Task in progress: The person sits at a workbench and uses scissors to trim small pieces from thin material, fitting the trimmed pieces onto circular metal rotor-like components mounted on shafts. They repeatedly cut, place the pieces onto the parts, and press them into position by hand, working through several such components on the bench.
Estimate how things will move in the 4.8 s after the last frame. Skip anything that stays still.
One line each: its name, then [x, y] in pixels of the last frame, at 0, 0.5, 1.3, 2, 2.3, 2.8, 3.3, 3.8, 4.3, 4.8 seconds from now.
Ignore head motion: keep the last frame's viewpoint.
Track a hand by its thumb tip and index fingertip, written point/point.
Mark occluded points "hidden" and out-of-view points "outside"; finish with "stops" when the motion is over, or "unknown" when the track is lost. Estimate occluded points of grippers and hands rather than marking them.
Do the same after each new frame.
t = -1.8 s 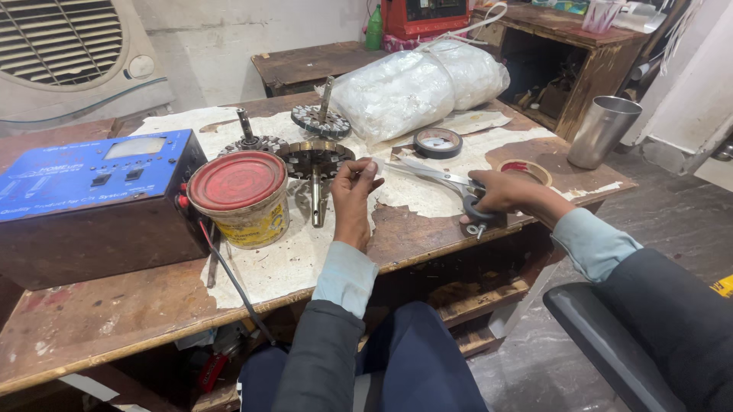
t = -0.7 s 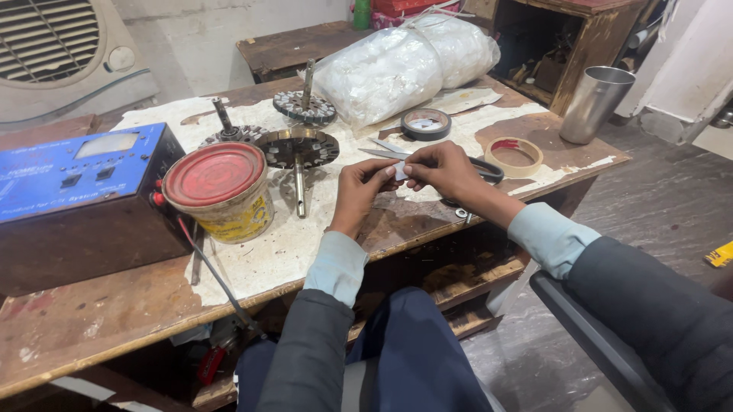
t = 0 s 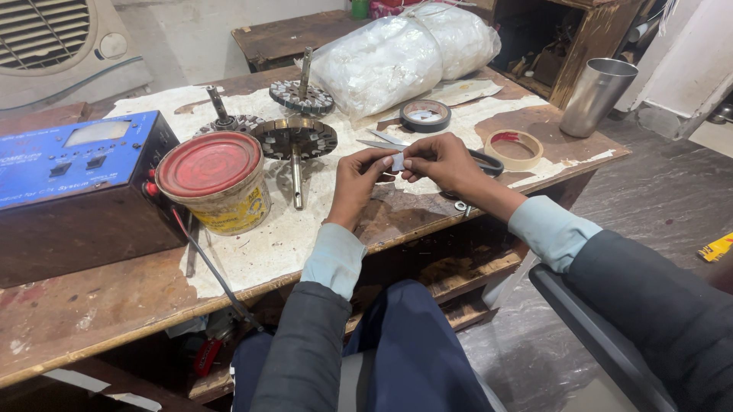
small white insulation paper piece: [397, 162] [396, 158] [374, 153] [378, 155] [379, 154] [371, 154] [357, 154] [366, 152] [373, 152] [387, 147]
left hand: [391, 159]/[398, 153] [390, 162]/[388, 154] [369, 152]/[373, 154] [374, 154]/[373, 148] [376, 154]/[376, 148] [365, 155]/[366, 147] [357, 153]/[361, 148] [363, 148]/[367, 146] [372, 146]/[375, 153] [327, 159]/[299, 158]
right hand: [407, 163]/[402, 159] [403, 160]/[401, 154] [383, 153]/[383, 149] [383, 153]/[380, 150] [386, 152]/[383, 152] [375, 165]/[371, 147] [369, 164]/[365, 155] [370, 154]/[371, 148] [377, 156]/[375, 155] [390, 147]/[388, 148]

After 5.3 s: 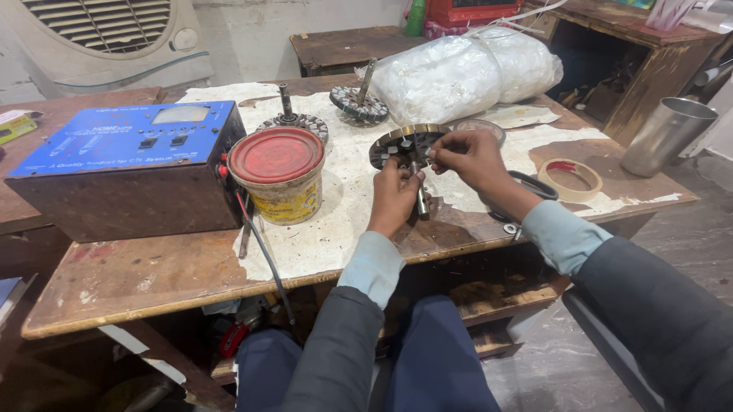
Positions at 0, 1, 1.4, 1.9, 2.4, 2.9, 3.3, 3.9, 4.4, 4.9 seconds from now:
brass-rimmed slotted rotor on shaft: [410, 149] [407, 156] [406, 155] [412, 152] [409, 150] [407, 155] [410, 153] [404, 152] [401, 152] [396, 155]
small white insulation paper piece: [429, 153] [408, 158] [406, 154] [411, 150] [404, 152] [398, 155] [401, 151] [397, 149] [395, 149] hidden
left hand: [421, 175]/[410, 162] [395, 154]/[390, 146] [397, 150]/[388, 140] [401, 151]/[399, 131] [398, 150]/[397, 128] [379, 148]/[382, 124] [398, 154]/[376, 120] [394, 155]/[381, 128] [390, 149]/[382, 134] [395, 153]/[382, 139]
right hand: [432, 153]/[431, 153] [414, 158]/[414, 153] [412, 153]/[413, 146] [418, 147]/[419, 141] [410, 150]/[424, 133] [405, 153]/[405, 109] [407, 156]/[417, 124] [405, 152]/[417, 135] [404, 150]/[412, 132] [406, 148]/[402, 119]

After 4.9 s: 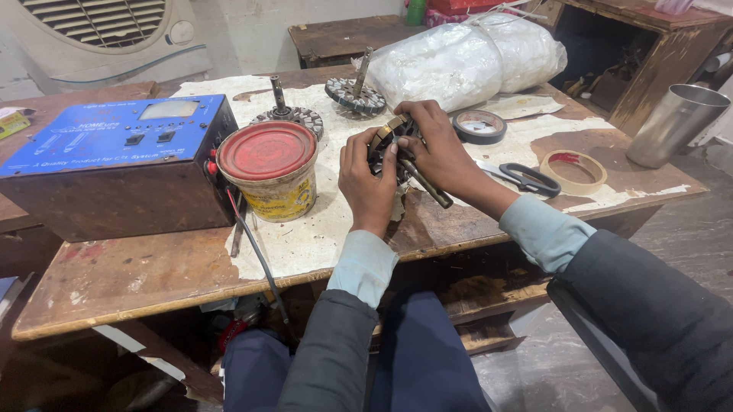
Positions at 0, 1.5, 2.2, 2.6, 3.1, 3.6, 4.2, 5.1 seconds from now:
left hand: [393, 146]/[379, 132] [390, 151]/[382, 136] [387, 150]/[376, 144] [399, 151]/[358, 129] [397, 147]/[347, 120] [401, 151]/[390, 131] [386, 148]/[379, 129] [382, 157]/[365, 123]
right hand: [404, 141]/[399, 111] [406, 139]/[394, 127] [401, 144]/[389, 131] [412, 140]/[395, 131] [409, 137]/[396, 132] [401, 137]/[404, 120] [449, 119]/[440, 116] [430, 132]/[428, 136]

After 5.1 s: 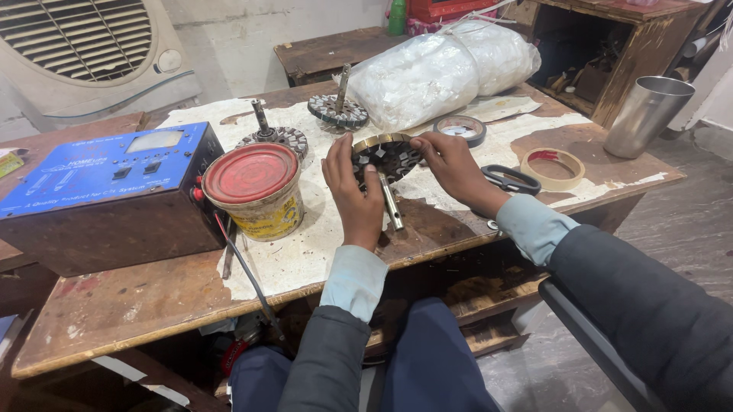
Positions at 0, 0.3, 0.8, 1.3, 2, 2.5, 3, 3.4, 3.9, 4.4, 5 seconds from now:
brass-rimmed slotted rotor on shaft: [384, 158] [378, 160] [380, 168] [388, 171] [382, 148] [381, 146] [381, 142] [366, 145] stops
small white insulation paper piece: hidden hidden hidden hidden hidden hidden [422, 89] [379, 155] [384, 156] [400, 167] [413, 175]
left hand: [369, 169]/[350, 137] [376, 162]/[351, 151] [378, 169]/[354, 160] [389, 177]/[363, 158] [387, 161]/[369, 139] [393, 148]/[371, 135] [384, 151]/[371, 132] [391, 162]/[384, 163] [383, 163]/[380, 159] [396, 167]/[397, 162] [411, 181]/[415, 171]
right hand: [414, 140]/[413, 144] [411, 135]/[407, 141] [492, 135]/[481, 117] [457, 134]/[461, 125] [463, 139]/[453, 141] [465, 130]/[460, 128] [426, 89]/[425, 86] [390, 156]/[386, 153] [392, 160]/[386, 153] [520, 195]/[512, 177] [507, 196]/[501, 181]

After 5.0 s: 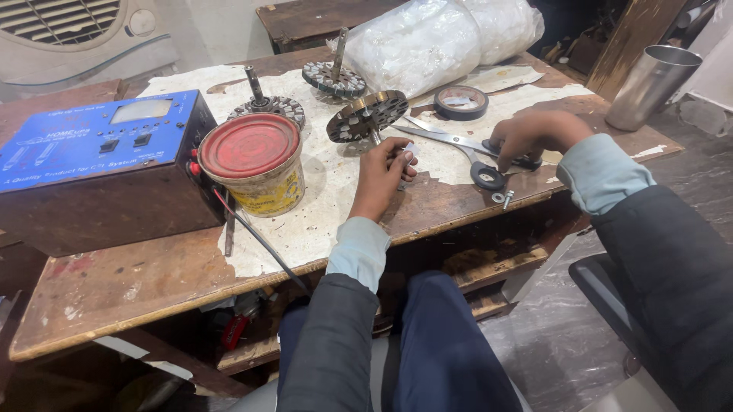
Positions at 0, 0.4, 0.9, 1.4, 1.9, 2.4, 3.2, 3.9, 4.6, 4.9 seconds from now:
black-handled metal scissors: [460, 142] [459, 142] [469, 138] [466, 138] [462, 126] [421, 132] stops
small white insulation paper piece: [410, 149] [413, 156] [399, 152] [393, 147] [362, 132] [357, 127] [360, 128] stops
left hand: [409, 154]/[412, 145] [410, 159]/[410, 157] [401, 151]/[396, 152] [396, 146]/[393, 148] [365, 134]/[365, 130] [359, 127]/[358, 123] [363, 127]/[365, 125] stops
right hand: [503, 170]/[497, 154] [485, 178]/[498, 155] [470, 149]/[475, 151] [460, 162]/[473, 146] [451, 158]/[442, 119] [445, 186]/[430, 134] [439, 188]/[430, 137] [440, 185]/[428, 140] [450, 177]/[428, 142] [446, 182]/[431, 142]

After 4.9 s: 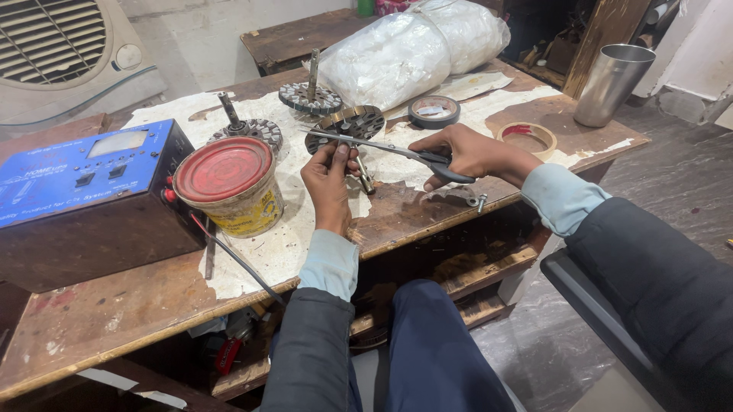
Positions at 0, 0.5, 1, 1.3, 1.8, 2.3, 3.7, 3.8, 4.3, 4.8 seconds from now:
black-handled metal scissors: [395, 149] [407, 82] [418, 71] [407, 94] [383, 142] [383, 143] [387, 145] [387, 145] [383, 145] [407, 69]
small white insulation paper piece: [344, 143] [350, 143] [358, 149] [358, 148] [322, 147] [330, 147] [333, 144] [333, 144] [341, 142] [350, 142]
left hand: [346, 144]/[349, 140] [351, 143]/[348, 132] [356, 145]/[352, 141] [359, 147]/[357, 137] [322, 145]/[316, 143] [328, 145]/[322, 141] [334, 146]/[328, 141] [333, 146]/[328, 141] [342, 147]/[339, 143] [350, 148]/[343, 136]
right hand: [429, 189]/[412, 151] [414, 140]/[410, 108] [421, 124]/[418, 104] [412, 146]/[410, 112] [408, 197]/[394, 136] [409, 199]/[399, 139] [418, 192]/[407, 145] [417, 193]/[407, 146] [411, 197]/[399, 146] [406, 142]/[423, 95]

